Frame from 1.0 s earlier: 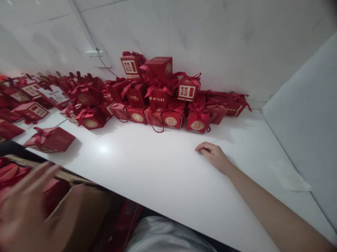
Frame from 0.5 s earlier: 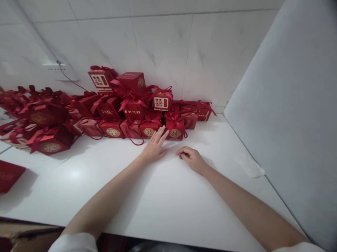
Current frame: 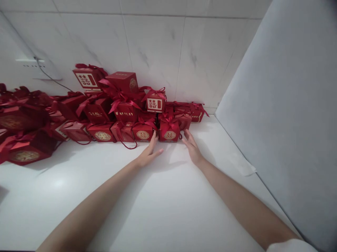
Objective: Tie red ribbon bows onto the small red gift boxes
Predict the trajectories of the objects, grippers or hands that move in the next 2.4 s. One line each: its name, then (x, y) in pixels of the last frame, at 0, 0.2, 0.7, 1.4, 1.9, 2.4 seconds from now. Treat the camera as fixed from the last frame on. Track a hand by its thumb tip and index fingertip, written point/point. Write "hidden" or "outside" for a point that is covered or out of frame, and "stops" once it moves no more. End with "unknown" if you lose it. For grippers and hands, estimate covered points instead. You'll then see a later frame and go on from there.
red hexagonal gift box with bow and gold emblem: (170, 131) (174, 132) (172, 137) (176, 137) (180, 136) (184, 138)
red hexagonal gift box with bow and gold emblem: (144, 131) (144, 131) (144, 131) (151, 130) stops
left hand: (162, 150)/(155, 131) (159, 149)/(159, 135) (163, 152)/(158, 131) (164, 153)/(161, 133) (162, 153)/(167, 140) (163, 152)/(166, 139)
right hand: (182, 139)/(185, 129) (188, 137)/(187, 129) (183, 143)/(186, 135) (176, 150)/(191, 132) (171, 150)/(174, 137) (176, 151)/(195, 131)

